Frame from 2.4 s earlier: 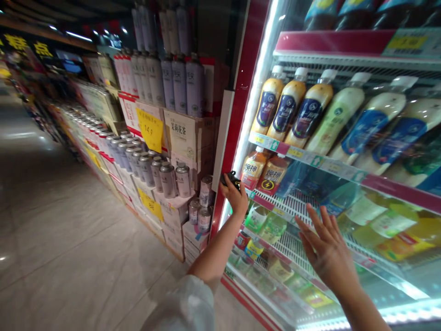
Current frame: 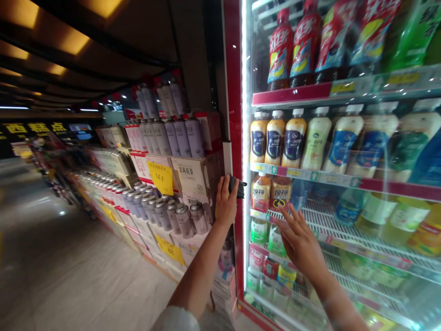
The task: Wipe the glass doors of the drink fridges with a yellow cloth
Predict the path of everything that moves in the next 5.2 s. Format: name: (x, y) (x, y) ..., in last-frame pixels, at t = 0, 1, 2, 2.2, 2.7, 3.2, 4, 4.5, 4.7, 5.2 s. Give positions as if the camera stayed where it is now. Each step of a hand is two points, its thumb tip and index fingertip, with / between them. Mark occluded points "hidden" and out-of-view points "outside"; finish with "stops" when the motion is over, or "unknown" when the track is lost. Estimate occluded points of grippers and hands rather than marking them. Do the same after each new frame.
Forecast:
yellow and dark gray cloth: (235, 188) (235, 166) (237, 217) (245, 192) (241, 184) (251, 184) (272, 205) (295, 215) (306, 185) (315, 202)
left hand: (230, 196)/(238, 179) (233, 177)/(238, 161) (233, 220)/(242, 210) (244, 202)/(246, 186) (253, 191)/(240, 180) (263, 191)/(248, 180) (281, 213)/(282, 199) (305, 221)/(326, 223) (316, 202)/(336, 192) (323, 218)/(352, 224)
right hand: (284, 231)/(272, 220) (287, 227)/(277, 217) (295, 235)/(283, 224) (293, 235)/(282, 225) (311, 232)/(300, 219) (314, 234)/(304, 219) (350, 248)/(337, 230) (369, 262)/(348, 245) (373, 262)/(352, 243) (400, 273)/(370, 246)

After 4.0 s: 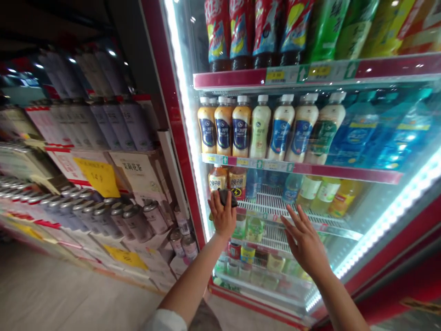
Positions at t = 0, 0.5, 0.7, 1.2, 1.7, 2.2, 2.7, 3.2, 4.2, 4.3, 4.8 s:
yellow and dark gray cloth: (225, 199) (245, 206) (253, 177) (261, 192) (277, 201) (288, 205) (303, 199) (327, 201) (366, 202) (366, 202) (373, 195)
left hand: (234, 206)/(233, 192) (254, 210)/(270, 210) (262, 191)/(275, 181) (267, 206)/(288, 208) (285, 214)/(304, 213) (300, 217)/(320, 214) (314, 211)/(339, 207) (335, 212)/(369, 209) (372, 217)/(410, 220) (373, 217)/(413, 216) (383, 217)/(419, 214)
right hand: (285, 229)/(276, 215) (299, 236)/(286, 226) (302, 236)/(288, 223) (318, 241)/(301, 223) (333, 248)/(317, 226) (350, 245)/(335, 223) (365, 246)/(347, 225) (391, 250)/(372, 226) outside/(415, 235) outside/(419, 236) outside

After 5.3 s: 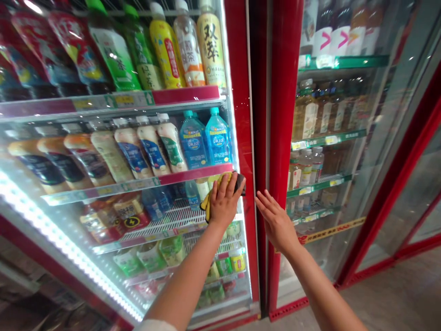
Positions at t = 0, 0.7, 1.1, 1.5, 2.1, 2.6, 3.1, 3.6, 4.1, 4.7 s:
yellow and dark gray cloth: (224, 191) (212, 204) (205, 212) (181, 215) (152, 211) (140, 216) (111, 220) (66, 226) (35, 239) (55, 247)
left hand: (235, 199)/(246, 185) (222, 207)/(231, 194) (216, 213)/(221, 199) (192, 218)/(196, 203) (164, 219)/(164, 202) (152, 223)/(152, 206) (126, 231)/(118, 212) (88, 235)/(74, 216) (59, 241)/(41, 225) (70, 247)/(55, 233)
right hand: (267, 215)/(253, 196) (248, 211)/(233, 195) (239, 217)/(221, 205) (226, 221)/(206, 211) (207, 226)/(188, 214) (188, 231)/(162, 221) (166, 236)/(139, 227) (141, 245)/(108, 238) (123, 255)/(93, 247) (113, 262)/(79, 255)

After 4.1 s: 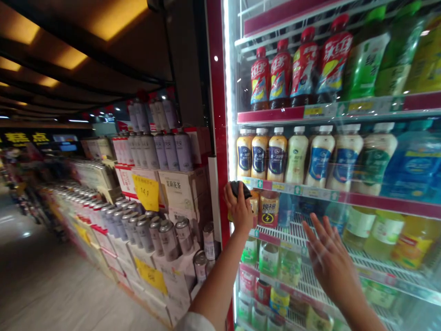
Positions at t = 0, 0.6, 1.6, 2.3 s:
yellow and dark gray cloth: (238, 192) (243, 203) (262, 205) (279, 182)
left hand: (248, 200)/(243, 185) (249, 208)/(244, 193) (273, 213)/(276, 197) (291, 194)/(287, 175)
right hand: (309, 243)/(305, 223) (299, 243)/(292, 224) (326, 244)/(321, 223) (366, 244)/(365, 219)

